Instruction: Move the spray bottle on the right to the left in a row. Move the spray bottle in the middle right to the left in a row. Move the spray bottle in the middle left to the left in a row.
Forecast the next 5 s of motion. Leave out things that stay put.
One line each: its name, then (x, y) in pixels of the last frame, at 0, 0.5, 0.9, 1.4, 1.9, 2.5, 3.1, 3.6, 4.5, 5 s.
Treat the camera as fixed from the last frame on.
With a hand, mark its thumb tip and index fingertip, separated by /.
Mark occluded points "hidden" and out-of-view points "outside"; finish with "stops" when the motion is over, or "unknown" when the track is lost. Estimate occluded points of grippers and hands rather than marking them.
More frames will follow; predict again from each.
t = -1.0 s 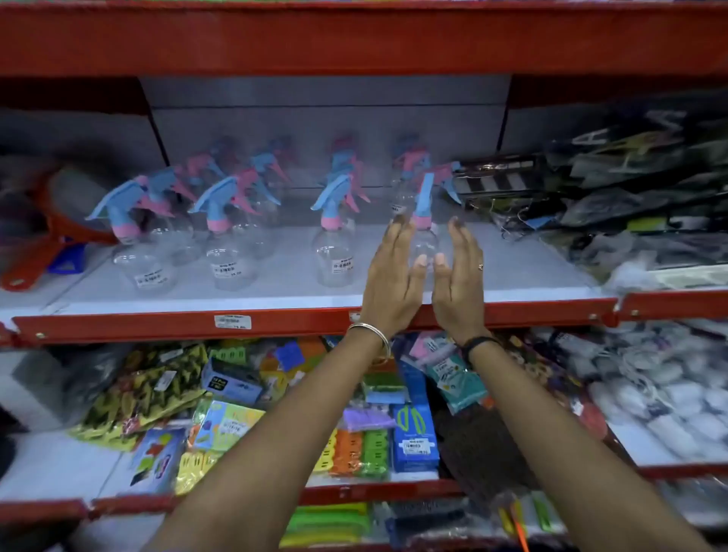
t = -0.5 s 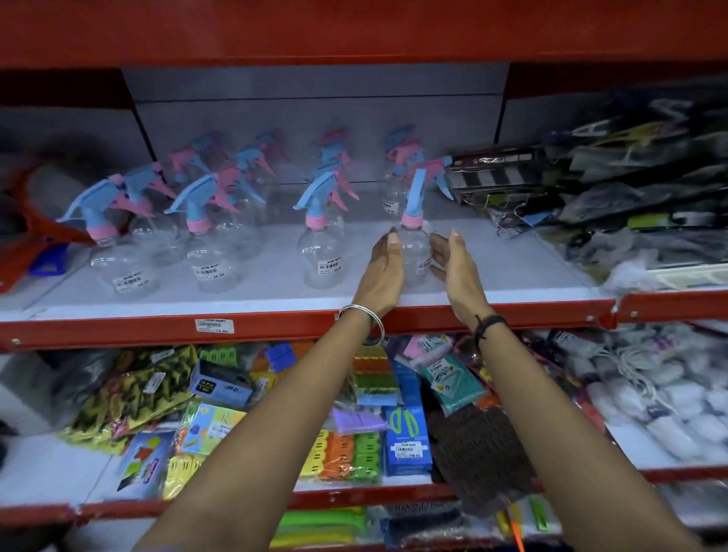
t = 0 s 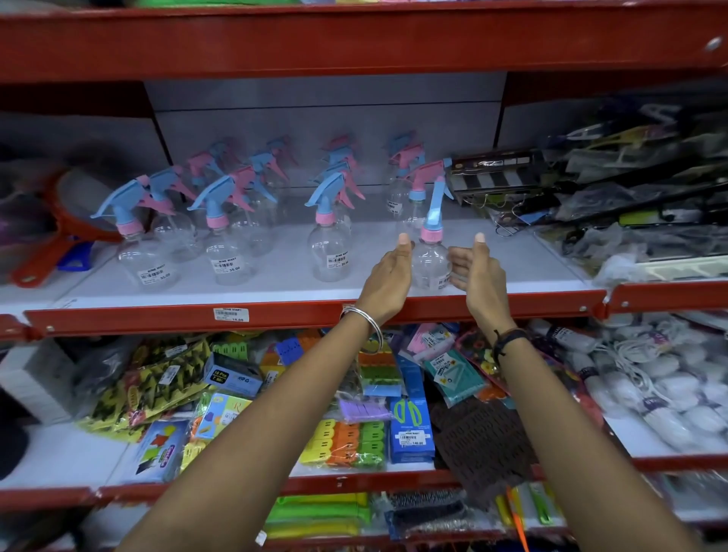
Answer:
clear spray bottle with blue and pink trigger: (328, 231) (328, 231) (328, 231) (328, 248) stops
clear spray bottle with blue and pink trigger: (223, 233) (223, 233) (223, 233) (223, 233) (223, 233) (223, 233) (215, 253) (208, 254) stops
clear spray bottle with blue and pink trigger: (138, 239) (138, 239) (138, 239) (138, 239) (138, 239) (138, 239) (138, 239) (138, 239) (111, 257) (111, 256)
left hand: (405, 232)/(417, 241) (315, 241)/(334, 243) (295, 209)/(330, 231) (288, 228)/(318, 240) (226, 244)/(256, 253) (174, 220)/(204, 226) (152, 234)/(203, 243) (56, 246)/(106, 248) (24, 243)/(96, 260) (29, 259)/(78, 273)
right hand: (481, 237)/(447, 249) (435, 266)/(418, 254) (343, 216)/(336, 226) (347, 230)/(336, 264) (325, 249)/(311, 261) (223, 217)/(223, 236) (226, 236)/(233, 270) (118, 266)/(127, 273) (93, 256)/(109, 291) (95, 241)/(119, 249)

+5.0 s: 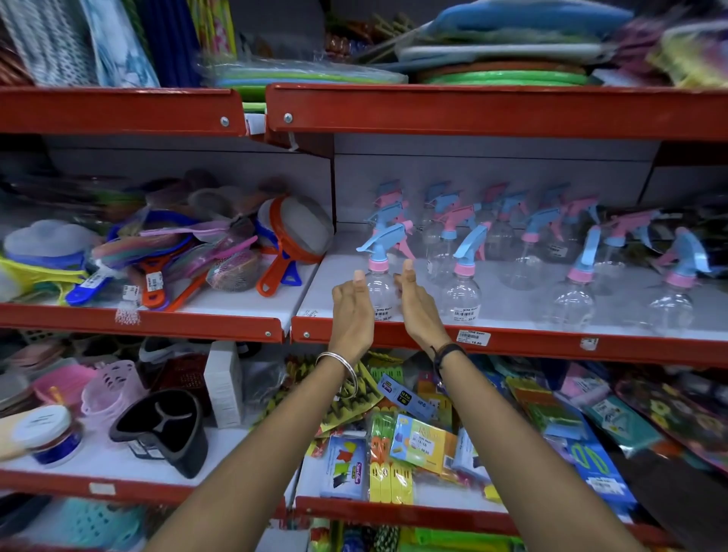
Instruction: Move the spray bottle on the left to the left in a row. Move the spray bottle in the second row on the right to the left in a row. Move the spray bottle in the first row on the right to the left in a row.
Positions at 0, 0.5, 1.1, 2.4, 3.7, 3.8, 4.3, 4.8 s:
left hand: (359, 272)/(375, 287) (357, 267)/(368, 276) (457, 293)/(450, 285) (537, 297)/(530, 281) (581, 281)/(554, 280) (585, 294)/(548, 285) outside/(682, 302) (706, 288)/(654, 289)
right hand: (409, 262)/(390, 270) (408, 269)/(392, 296) (502, 268)/(481, 272) (584, 291)/(548, 293) (657, 286)/(603, 297) (670, 286)/(612, 296) outside/(691, 282) outside/(696, 301)

